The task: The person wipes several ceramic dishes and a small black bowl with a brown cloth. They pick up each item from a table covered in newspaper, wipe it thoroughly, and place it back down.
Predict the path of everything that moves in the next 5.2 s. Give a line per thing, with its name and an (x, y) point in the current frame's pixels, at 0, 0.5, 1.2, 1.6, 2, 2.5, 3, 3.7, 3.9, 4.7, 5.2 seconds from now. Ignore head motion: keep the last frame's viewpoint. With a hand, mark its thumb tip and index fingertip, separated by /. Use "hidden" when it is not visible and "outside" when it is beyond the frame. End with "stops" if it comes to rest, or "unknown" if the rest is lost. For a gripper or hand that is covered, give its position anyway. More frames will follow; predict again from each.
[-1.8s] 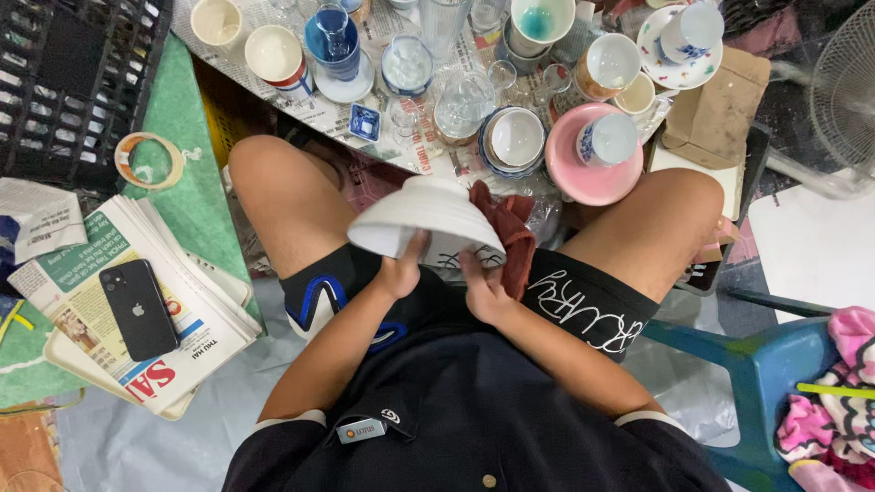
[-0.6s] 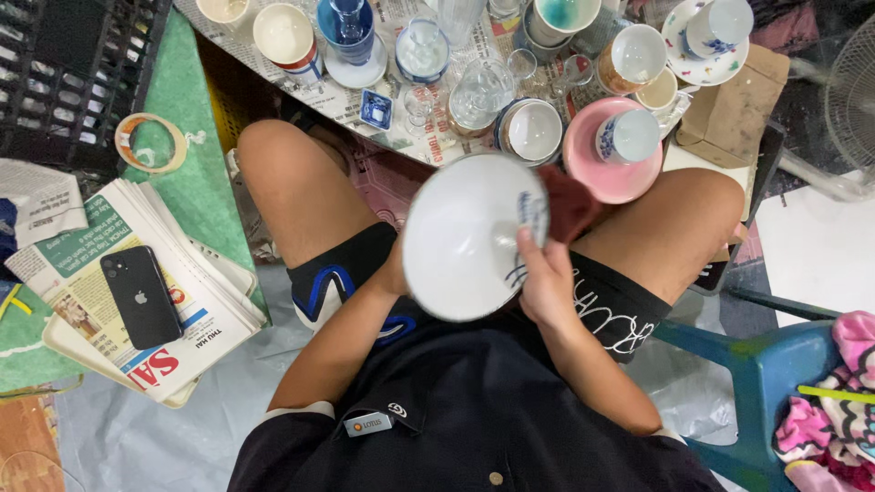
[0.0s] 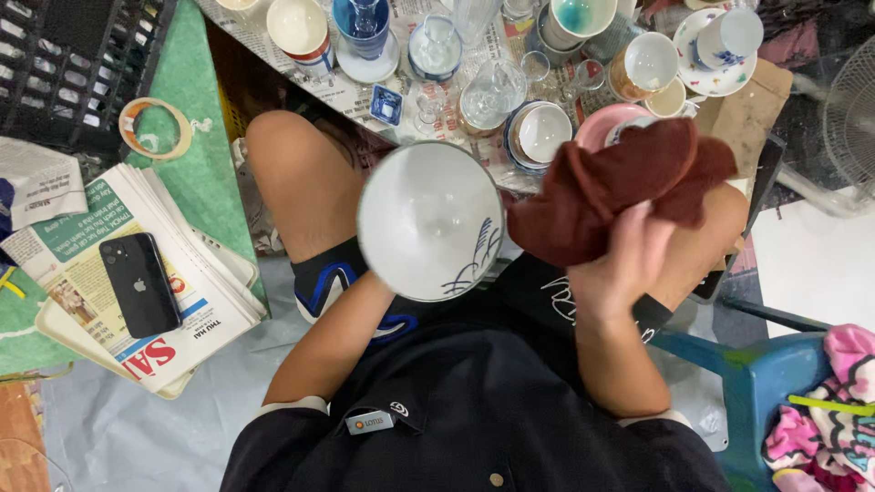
large white bowl with blue pattern: (431, 221) (460, 227) (451, 240) (430, 227) (432, 239) (426, 219) (447, 241) (449, 230) (456, 244) (460, 240) (450, 231)
brown cloth: (615, 184) (428, 248) (446, 224) (454, 238) (472, 200) (449, 251) (478, 214) (477, 218) (463, 204) (480, 204) (439, 292)
left hand: (422, 192)/(445, 164) (412, 216)/(422, 184) (400, 203)/(449, 188) (407, 203)/(446, 190) (422, 193)/(459, 183) (423, 197)/(457, 191) (414, 208)/(444, 196) (411, 200)/(449, 190) (424, 201)/(455, 191) (425, 204)/(458, 205) (416, 205)/(449, 203)
right hand: (616, 203)/(637, 153) (440, 265)/(424, 217) (464, 221)/(445, 195) (435, 291)/(417, 261) (482, 257)/(460, 217) (449, 288)/(450, 246) (475, 226)/(478, 201) (475, 250)/(461, 211) (456, 233)/(443, 195) (476, 237)/(463, 202) (446, 303)/(421, 267)

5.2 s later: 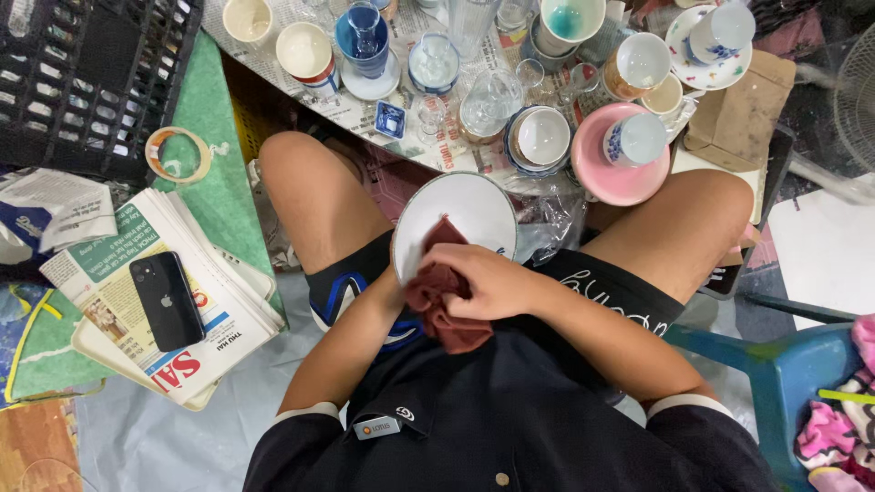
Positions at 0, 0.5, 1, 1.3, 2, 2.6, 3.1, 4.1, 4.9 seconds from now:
large white bowl with blue pattern: (455, 232) (467, 244) (443, 232) (444, 241) (490, 248) (429, 244) (350, 169) outside outside
brown cloth: (444, 291) (459, 223) (476, 269) (545, 229) (563, 230) (493, 257) (457, 256) (459, 251) (452, 252)
left hand: (421, 208)/(453, 205) (432, 211)/(458, 201) (430, 208)/(458, 194) (435, 203)/(473, 194) (450, 221)/(458, 204) (450, 219)/(465, 211) (369, 149)/(384, 123) outside outside
right hand: (452, 302)/(426, 268) (454, 239)/(444, 202) (486, 287)/(470, 258) (549, 236)/(548, 185) (529, 245)/(554, 222) (479, 330)/(476, 280) (470, 308)/(457, 258) (501, 237)/(469, 239) (496, 241)/(463, 245)

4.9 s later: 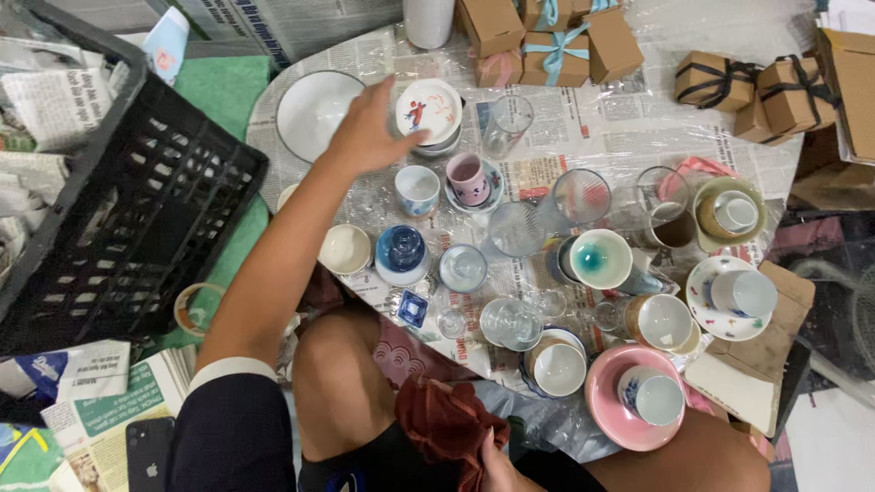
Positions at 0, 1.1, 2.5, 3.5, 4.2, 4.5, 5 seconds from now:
brown cloth: (448, 421) (477, 397) (458, 448) (464, 451) (479, 468) (493, 459) (564, 434)
small white dish with red pattern: (428, 111) (421, 213) hidden (455, 366) (434, 367) (439, 369) (465, 365)
left hand: (422, 138)/(387, 76) (430, 286)/(417, 174) (432, 404)/(467, 374) (433, 385)/(470, 369) (400, 388)/(460, 367) (405, 390)/(464, 366) (446, 380)/(471, 365)
right hand: (495, 420)/(461, 411) (520, 403)/(485, 380) (451, 491)/(463, 425) (475, 472)/(469, 413) outside/(445, 478) outside/(474, 448) (624, 431)/(575, 404)

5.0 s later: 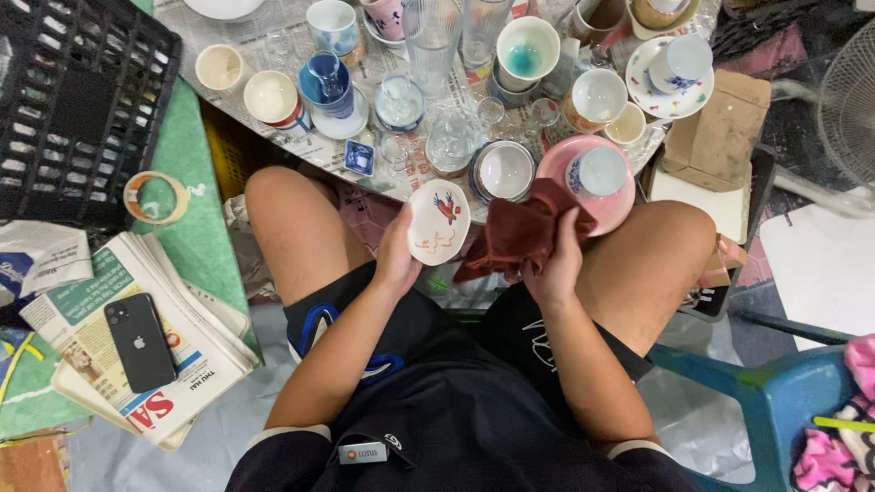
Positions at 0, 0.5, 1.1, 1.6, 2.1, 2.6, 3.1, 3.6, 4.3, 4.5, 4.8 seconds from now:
brown cloth: (522, 232) (474, 277) (445, 289) (428, 303) (526, 294) (400, 276) (450, 241) (474, 274) (487, 265) (477, 261) (475, 232)
small white dish with red pattern: (437, 221) (433, 233) (427, 247) (430, 244) (413, 239) hidden hidden hidden hidden hidden hidden
left hand: (407, 207)/(432, 196) (460, 235)/(470, 244) (451, 246)/(462, 237) (445, 237)/(448, 239) (420, 220)/(431, 225) (419, 266)/(426, 234) (438, 232)/(453, 218) (469, 272)/(475, 245) (470, 258)/(473, 217) (467, 253)/(472, 227) (460, 224)/(464, 208)
right hand: (574, 212)/(530, 205) (529, 270)/(481, 220) (452, 272)/(460, 253) (434, 288)/(441, 274) (547, 244)/(541, 237) (386, 295)/(389, 233) (477, 242)/(471, 215) (487, 259)/(491, 244) (492, 251)/(497, 234) (483, 256)/(492, 246) (491, 245)/(499, 221)

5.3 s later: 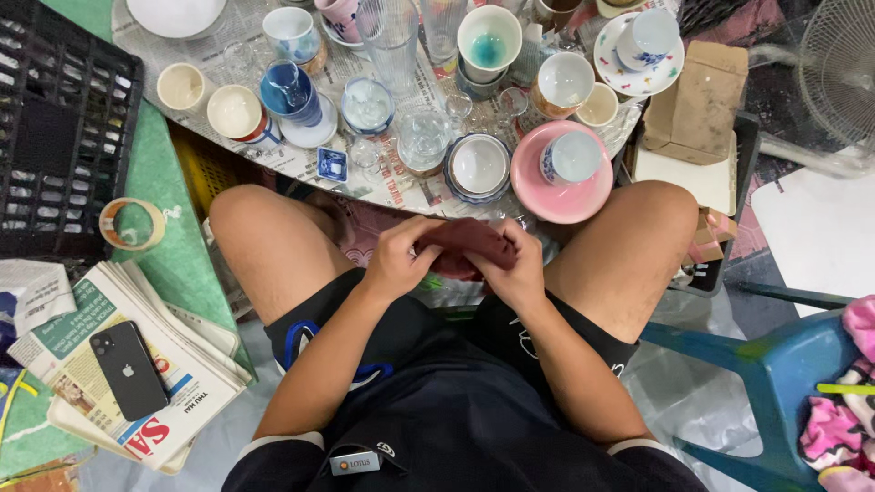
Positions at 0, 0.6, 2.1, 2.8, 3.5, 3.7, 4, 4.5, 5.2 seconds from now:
brown cloth: (465, 246) (458, 238) (452, 265) (459, 235) (449, 245) (444, 272) (441, 288) (463, 238) (430, 254)
small white dish with red pattern: hidden hidden (439, 283) (435, 280) (432, 276) (421, 296) (424, 317) (426, 255) (427, 278)
left hand: (435, 247)/(442, 223) (439, 231)/(442, 209) (436, 235)/(434, 226) (436, 236)/(437, 212) (411, 204)/(418, 194) (431, 216)/(437, 212) (447, 233)/(446, 224) (417, 261)/(420, 242) (423, 265)/(434, 258)
right hand: (469, 250)/(480, 237) (477, 244)/(475, 219) (466, 252)/(468, 238) (465, 243)/(468, 219) (473, 245)/(467, 228) (457, 274)/(449, 242) (442, 294)/(439, 278) (470, 254)/(468, 224) (448, 269)/(425, 224)

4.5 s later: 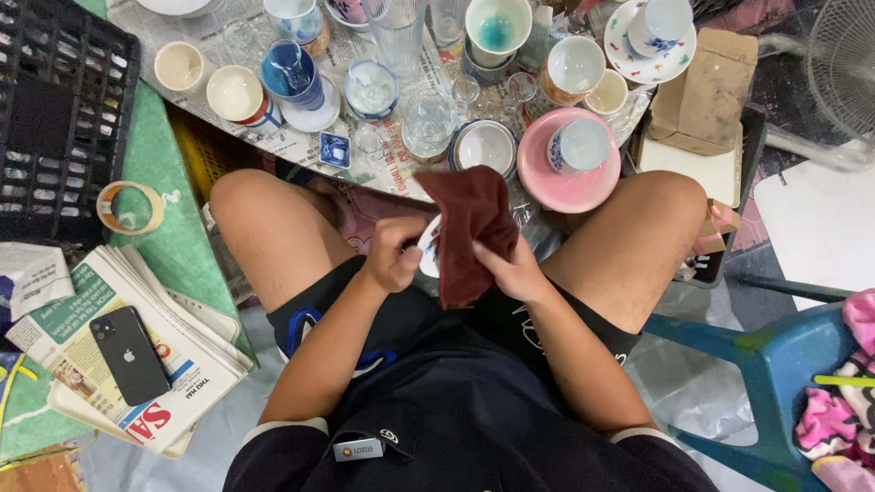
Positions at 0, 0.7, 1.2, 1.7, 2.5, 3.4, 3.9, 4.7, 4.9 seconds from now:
brown cloth: (470, 230) (440, 246) (410, 231) (435, 236) (441, 231) (429, 219) (419, 213) (426, 232) (458, 227)
small white dish with red pattern: (433, 246) (434, 270) hidden hidden hidden hidden hidden hidden hidden
left hand: (425, 253)/(428, 233) (431, 256)/(441, 249) (399, 236)/(408, 214) (429, 238)/(421, 232) (425, 223)/(428, 203) (395, 207)/(407, 179) (425, 219)/(440, 195) (446, 231)/(438, 198) (433, 230)/(430, 200)
right hand: (477, 246)/(475, 216) (458, 261)/(436, 214) (437, 247)/(449, 212) (469, 248)/(451, 219) (470, 229)/(466, 212) (456, 240)/(454, 227) (407, 274)/(411, 226) (430, 264)/(453, 219) (480, 227)/(485, 198)

